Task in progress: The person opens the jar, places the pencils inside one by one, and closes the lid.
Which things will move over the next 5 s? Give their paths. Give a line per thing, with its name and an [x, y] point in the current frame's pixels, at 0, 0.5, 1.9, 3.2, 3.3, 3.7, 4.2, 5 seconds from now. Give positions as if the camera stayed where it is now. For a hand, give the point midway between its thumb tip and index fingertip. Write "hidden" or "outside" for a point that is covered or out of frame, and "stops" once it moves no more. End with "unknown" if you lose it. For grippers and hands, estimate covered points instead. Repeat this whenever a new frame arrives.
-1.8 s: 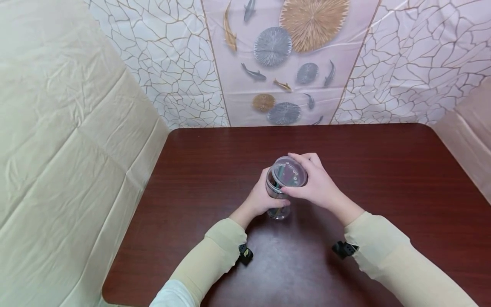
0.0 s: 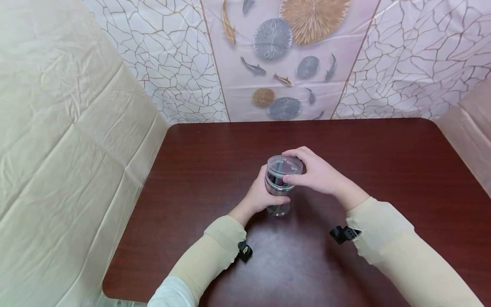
clear round plastic lid: [285, 167] [291, 154] [288, 167] [283, 173] [282, 173] [288, 181] [282, 177] [286, 177]
right hand: [288, 167] [294, 154] [290, 164] [283, 173] [281, 173] [289, 180] [283, 182] [294, 182]

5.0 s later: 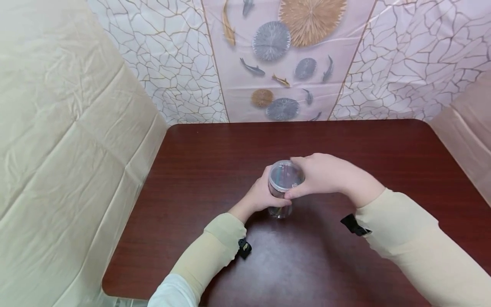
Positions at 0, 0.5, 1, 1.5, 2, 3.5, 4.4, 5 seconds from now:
right hand: [292, 179] [288, 175] [288, 169] [286, 178] [289, 169] [292, 177] [288, 173] [285, 172]

